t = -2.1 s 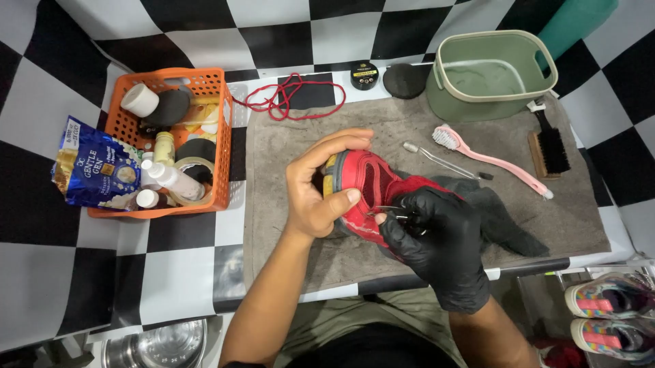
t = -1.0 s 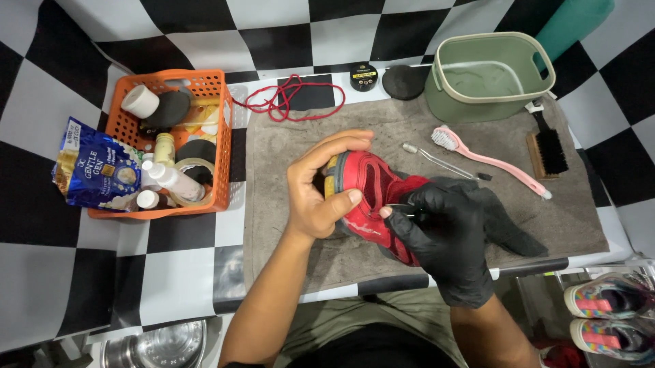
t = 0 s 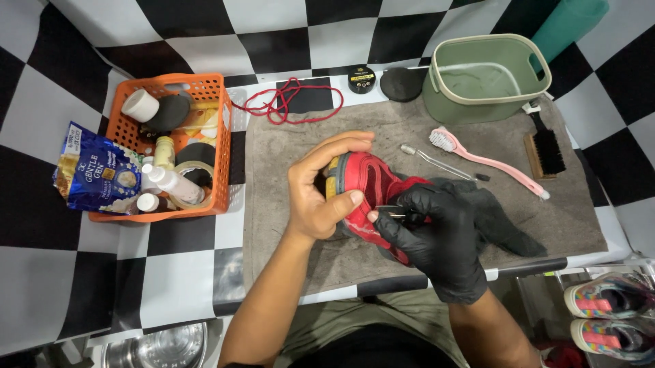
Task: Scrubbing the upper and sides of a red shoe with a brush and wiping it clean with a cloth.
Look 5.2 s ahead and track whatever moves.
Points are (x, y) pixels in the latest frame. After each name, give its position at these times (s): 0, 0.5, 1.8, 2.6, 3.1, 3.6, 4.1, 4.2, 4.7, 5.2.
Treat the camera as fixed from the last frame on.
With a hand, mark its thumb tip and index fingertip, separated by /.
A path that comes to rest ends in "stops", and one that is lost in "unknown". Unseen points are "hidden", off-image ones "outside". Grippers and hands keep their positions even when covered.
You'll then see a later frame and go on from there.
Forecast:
red sneaker: (377, 197) (383, 206) (378, 214) (338, 224) (316, 172) (330, 191) (329, 190) (329, 190) (331, 186) (331, 184)
small black thread snips: (396, 213) (434, 204) (537, 141) (501, 163) (484, 173) stops
clear toothbrush: (437, 163) (437, 163) (437, 163) (439, 163) (503, 73) (473, 68) (393, 202) (369, 223) (366, 216) (366, 212)
left hand: (366, 194)/(368, 146) (364, 197)/(368, 146) (325, 202)/(338, 158) (307, 268)/(269, 209) (327, 221)/(270, 204) (350, 262)/(285, 213) (318, 198)/(298, 156) (324, 180)/(307, 139) (327, 184)/(318, 141) (327, 183)/(318, 140)
right hand: (372, 213)/(390, 216) (406, 204)/(423, 196) (521, 141)/(525, 166) (457, 175)/(455, 165) (513, 95)/(515, 74) (495, 58)/(494, 61) (419, 197)/(419, 195) (389, 226)/(388, 219) (382, 227)/(384, 220) (384, 223)/(384, 217)

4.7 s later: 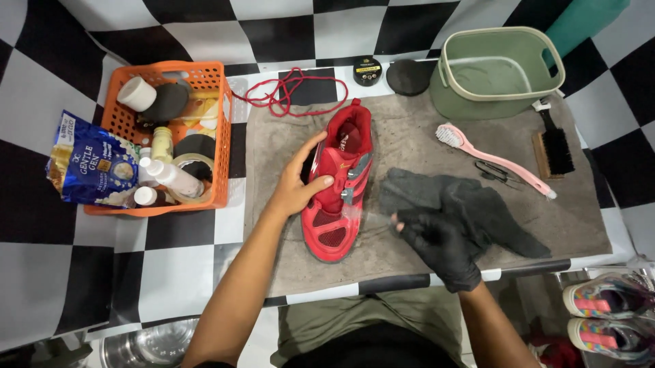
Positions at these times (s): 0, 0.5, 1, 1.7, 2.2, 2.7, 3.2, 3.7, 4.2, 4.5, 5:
clear toothbrush: (377, 217) (377, 213) (375, 236) (376, 240) (379, 221) (380, 217) (377, 217) (379, 220) (398, 218) (500, 53) (500, 84)
left hand: (334, 180)/(325, 135) (335, 179)/(326, 134) (333, 179)/(326, 135) (332, 179)/(325, 134) (331, 177)/(325, 134) (330, 176)/(326, 133) (330, 176)/(326, 133) (329, 175)/(326, 133) (338, 194)/(325, 134) (338, 187)/(326, 134) (334, 191)/(327, 141)
right hand: (389, 225)/(392, 218) (391, 221)/(392, 216) (388, 244)/(390, 236) (387, 248)/(389, 238) (392, 227)/(395, 216) (394, 229)/(396, 215) (388, 225)/(385, 218) (394, 232)/(396, 222) (417, 228)/(412, 207) (521, 58)/(521, 53) (508, 79)/(517, 97)

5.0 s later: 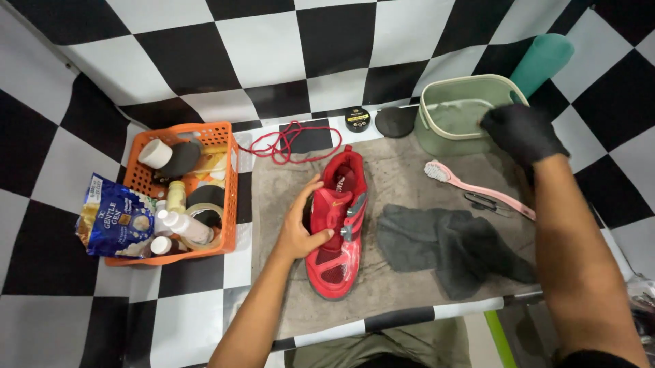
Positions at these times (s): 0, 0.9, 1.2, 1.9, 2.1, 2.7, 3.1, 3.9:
red sneaker: (337, 223) (316, 214) (315, 213) (316, 213) (316, 213) (313, 213) stops
clear toothbrush: (466, 127) (350, 261) (356, 249) (349, 236) (349, 236) (353, 240) (353, 243) (346, 256)
left hand: (331, 229)/(322, 184) (293, 220)/(287, 179) (290, 217)/(282, 179) (293, 217)/(288, 173) (297, 216)/(292, 168) (290, 213)/(275, 172) (284, 215)/(271, 183) (282, 215)/(270, 182)
right hand: (479, 120)/(491, 133) (370, 262)/(368, 252) (369, 255)/(372, 243) (368, 241)/(363, 235) (368, 241)/(361, 231) (371, 249)/(370, 242) (370, 251)/(371, 247) (363, 260)/(363, 249)

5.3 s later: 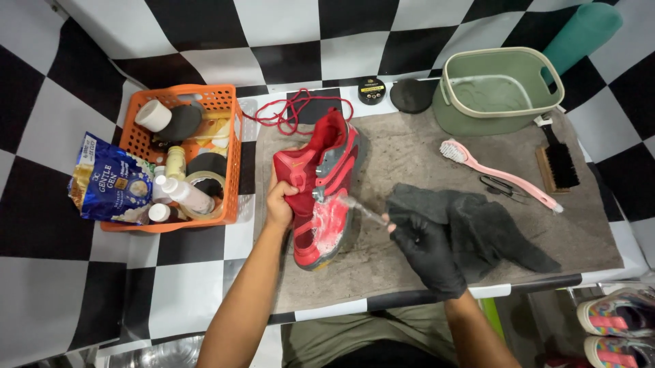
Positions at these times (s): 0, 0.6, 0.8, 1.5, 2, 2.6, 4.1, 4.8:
clear toothbrush: (368, 213) (362, 230) (367, 221) (357, 236) (360, 215) (354, 221) (362, 221) (368, 211)
left hand: (294, 188)/(279, 149) (284, 186)/(277, 154) (283, 186)/(280, 158) (281, 188)/(267, 156) (286, 188)/(276, 156) (281, 187)/(273, 156) (300, 185)/(286, 138) (287, 188)/(283, 159)
right hand: (383, 221)/(384, 216) (373, 235)/(380, 239) (380, 234)/(382, 232) (373, 239)/(376, 233) (379, 220)/(379, 216) (372, 226)/(371, 217) (382, 230)/(380, 223) (386, 226)/(389, 224)

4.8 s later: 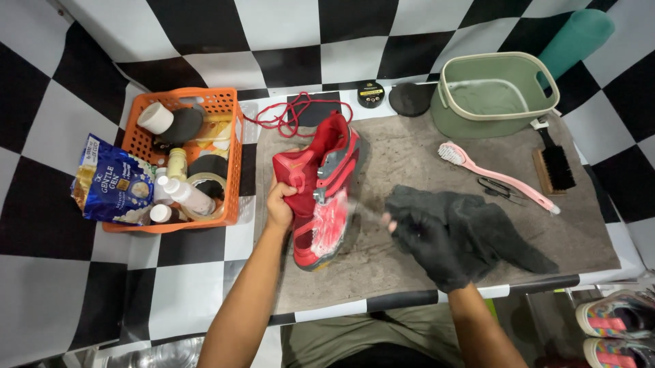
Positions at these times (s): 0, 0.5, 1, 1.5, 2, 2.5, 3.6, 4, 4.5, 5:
clear toothbrush: (367, 212) (367, 215) (355, 250) (335, 257) (351, 251) (331, 286) (342, 261) (365, 226) (365, 240) (391, 204)
left hand: (287, 190)/(283, 161) (296, 187)/(288, 145) (289, 188)/(289, 158) (287, 188)/(277, 156) (299, 186)/(284, 142) (298, 196)/(303, 157) (297, 195)/(301, 156) (300, 190)/(289, 142) stops
right hand: (385, 226)/(388, 224) (381, 227)/(382, 228) (380, 260)/(377, 255) (358, 258)/(363, 254) (369, 265)/(371, 252) (359, 299)/(354, 289) (370, 268)/(369, 263) (380, 233)/(389, 227) (384, 244)/(389, 233) (407, 213)/(412, 199)

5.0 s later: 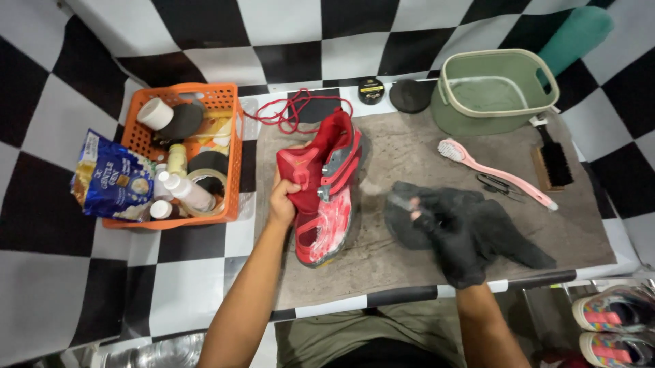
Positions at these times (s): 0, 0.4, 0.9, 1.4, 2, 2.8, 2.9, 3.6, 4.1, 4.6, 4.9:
red sneaker: (322, 188) (331, 193) (333, 194) stops
clear toothbrush: (394, 198) (490, 143) (488, 157) stops
dark grey cloth: (483, 223) (483, 223) (453, 221) (453, 213) (444, 210) (416, 214) (415, 219) (411, 216) stops
left hand: (299, 182)/(288, 140) (309, 190)/(308, 144) (312, 195)/(315, 151) (318, 197)/(319, 153) (313, 194)/(315, 151) (318, 197)/(321, 155) (319, 197)/(321, 154) (320, 203)/(326, 158) stops
right hand: (409, 208)/(414, 195) (500, 150)/(506, 144) (468, 226)/(476, 202) (434, 250)/(444, 214) (490, 227)/(491, 212) (355, 247)/(350, 231) (357, 258)/(350, 248) (362, 265)/(346, 257) (353, 261)/(339, 236) (346, 259)/(346, 237) (348, 265)/(344, 237)

